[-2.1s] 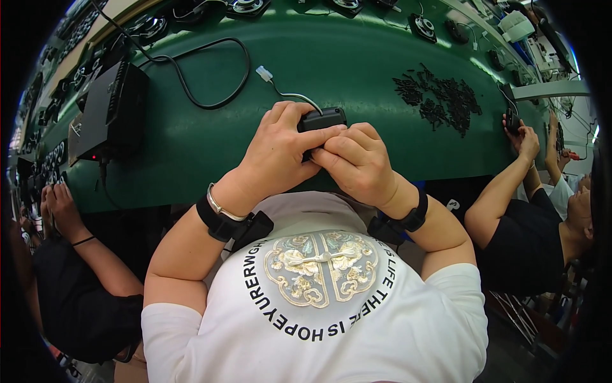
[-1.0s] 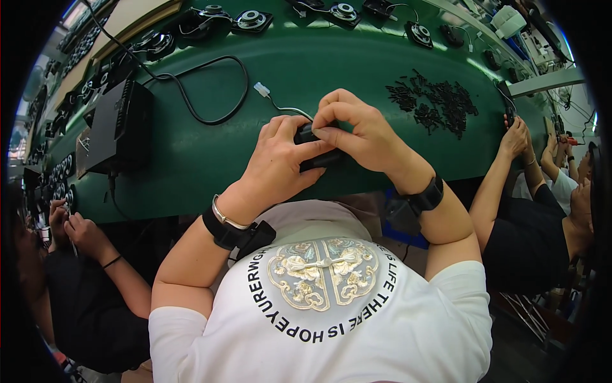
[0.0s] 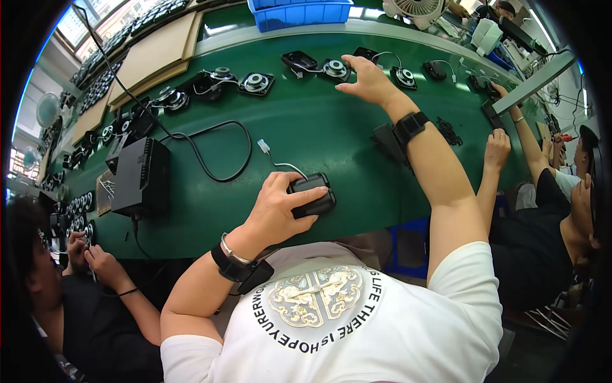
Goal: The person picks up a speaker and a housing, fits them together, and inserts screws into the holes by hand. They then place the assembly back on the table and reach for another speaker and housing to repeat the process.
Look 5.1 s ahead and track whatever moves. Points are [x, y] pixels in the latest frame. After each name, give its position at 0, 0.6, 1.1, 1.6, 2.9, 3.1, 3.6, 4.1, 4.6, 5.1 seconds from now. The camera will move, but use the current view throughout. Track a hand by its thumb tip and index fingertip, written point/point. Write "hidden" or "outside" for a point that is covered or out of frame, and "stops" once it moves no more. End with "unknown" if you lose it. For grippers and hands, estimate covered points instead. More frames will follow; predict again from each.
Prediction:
black speaker assembly with white connector: [311, 195] [277, 42] [320, 68] [319, 65] [323, 77] stops
black plastic housing: [299, 62] [302, 65] [337, 133] [330, 130] [309, 168] [321, 163] [311, 175] [312, 186] [317, 183] [307, 185]
speaker with silver magnet: [335, 69] [315, 91] [333, 180] [332, 181] [298, 199] [298, 199] [298, 199] hidden hidden hidden
left hand: [306, 214]/[321, 189] [283, 57]/[282, 32] [319, 80]/[328, 61] [318, 78]/[319, 64] [283, 168]/[298, 137] [292, 183]/[316, 140] [279, 186]/[306, 134] [304, 177]/[305, 153] [302, 183]/[312, 146] [296, 200]/[317, 143]
right hand: [335, 85]/[338, 60] [318, 107]/[326, 78] [331, 199]/[332, 159] [351, 205]/[331, 164] [302, 194]/[324, 136] [314, 181]/[328, 127] [313, 185]/[316, 142] [311, 201]/[314, 158] [317, 201]/[318, 158] [317, 204]/[312, 162]

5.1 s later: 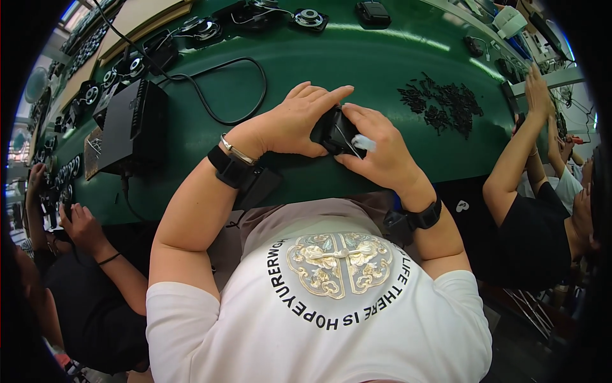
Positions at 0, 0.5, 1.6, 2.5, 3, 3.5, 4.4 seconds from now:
black plastic housing: [339, 132] [344, 133] [336, 141] [336, 142] [336, 142] [333, 139] [337, 145]
left hand: [320, 149]/[351, 88] [327, 161]/[339, 125] [329, 163]/[345, 134] unknown
right hand: [345, 156]/[344, 107] [335, 157]/[345, 108] [389, 103]/[395, 101] [405, 99]/[409, 97] [384, 128]/[385, 126] [353, 146]/[354, 144] [410, 77]/[419, 81]

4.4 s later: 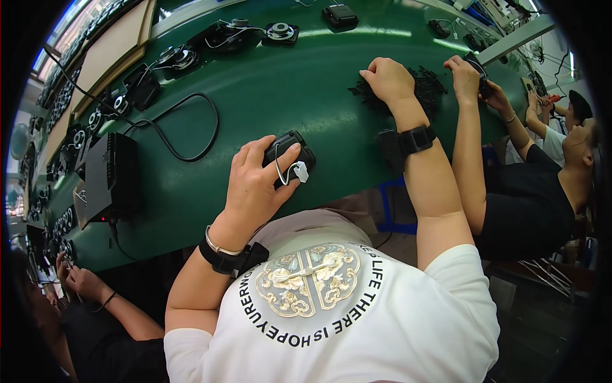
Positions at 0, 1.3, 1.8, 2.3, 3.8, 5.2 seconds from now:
black plastic housing: [289, 159] [288, 164] [287, 156] [288, 155] [372, 14] [372, 14]
left hand: [291, 180]/[298, 148] [292, 180]/[293, 158] [290, 180]/[298, 150] [290, 181]/[299, 148] [374, 27]/[373, 6] [226, 31]/[229, 20]
right hand: [363, 70]/[374, 73] [268, 143]/[270, 141] [346, 89]/[345, 84] [353, 94]/[352, 90] [385, 144]/[392, 145] [344, 71]/[345, 65]

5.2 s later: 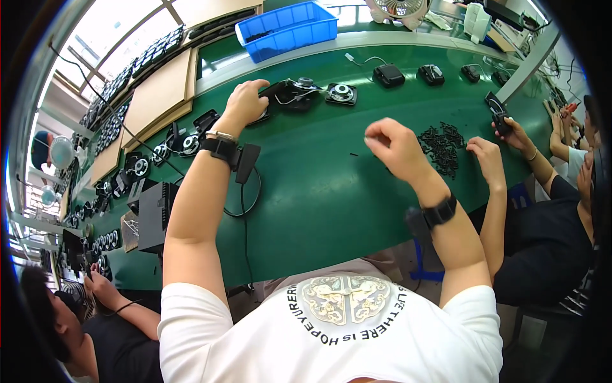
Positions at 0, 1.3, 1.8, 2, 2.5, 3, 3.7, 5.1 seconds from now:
black plastic housing: [272, 90] [294, 82] [286, 130] [294, 188] [306, 215] [324, 194] [330, 206] [326, 215]
speaker with silver magnet: [304, 85] [325, 80] [323, 130] [324, 192] [329, 221] [322, 220] hidden hidden
left hand: [266, 97]/[268, 85] [283, 90]/[281, 83] [279, 127]/[277, 109] [285, 180]/[294, 158] [293, 212]/[297, 190] [305, 204]/[300, 182] [318, 195]/[319, 186] [319, 233]/[320, 189]
right hand: [370, 142]/[371, 136] [310, 96]/[306, 85] [310, 141]/[314, 118] [316, 205]/[323, 180] [326, 240]/[334, 197] [320, 217]/[322, 167] [334, 223]/[327, 185] [336, 231]/[325, 194]

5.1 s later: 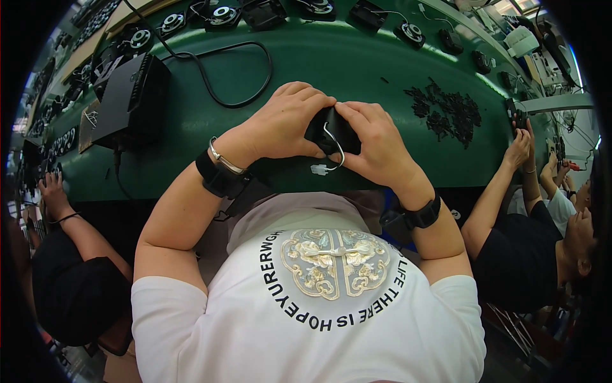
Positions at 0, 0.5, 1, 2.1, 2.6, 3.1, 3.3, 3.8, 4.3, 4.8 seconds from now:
black plastic housing: [332, 131] [330, 141] [329, 148] [338, 151] [335, 150] [333, 149] [337, 149] [340, 150] [333, 146] [337, 142]
left hand: [317, 151]/[334, 100] [317, 165]/[330, 133] [314, 167]/[330, 136] [318, 171]/[342, 141] [322, 172]/[340, 141] [323, 172]/[340, 140] [324, 171]/[342, 141] [329, 169]/[346, 140] [326, 171]/[347, 140] [330, 170]/[351, 144]
right hand: [338, 153]/[340, 107] [323, 153]/[339, 113] [379, 74]/[384, 68] [403, 94]/[407, 89] [361, 157]/[361, 155] [352, 164]/[354, 159] [370, 133]/[372, 126] [376, 90]/[379, 91] [329, 173]/[332, 170] [337, 177]/[332, 168]

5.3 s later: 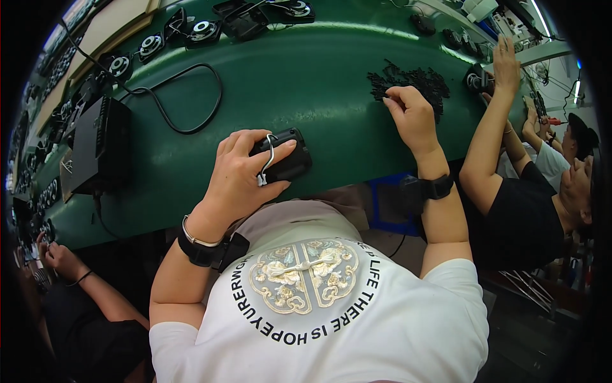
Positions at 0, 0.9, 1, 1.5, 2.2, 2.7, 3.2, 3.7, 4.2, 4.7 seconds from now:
black plastic housing: [284, 156] [281, 155] [283, 157] [284, 161] [359, 8] [375, 12] stops
black plastic housing: [245, 25] [245, 25] [245, 25] [245, 25] [245, 25] [245, 25] [245, 25] [256, 19] [233, 22] [203, 114]
speaker with silver magnet: hidden hidden hidden hidden outside outside outside [291, 3] outside [264, 117]
left hand: [278, 182]/[293, 146] [284, 179]/[297, 146] [286, 178]/[297, 148] [287, 180]/[299, 154] [356, 24]/[356, 5] [374, 28]/[378, 14] [331, 22]/[340, 12] [251, 32]/[235, 19] [227, 21]/[228, 16] [204, 96]/[211, 79]
right hand: [387, 97]/[388, 92] [255, 123]/[259, 122] [256, 130]/[261, 130] [264, 141]/[272, 136] [379, 148]/[387, 152] [375, 153]/[384, 155] [373, 66]/[382, 69] [296, 12]/outside [292, 10]/outside [265, 134]/[277, 97]

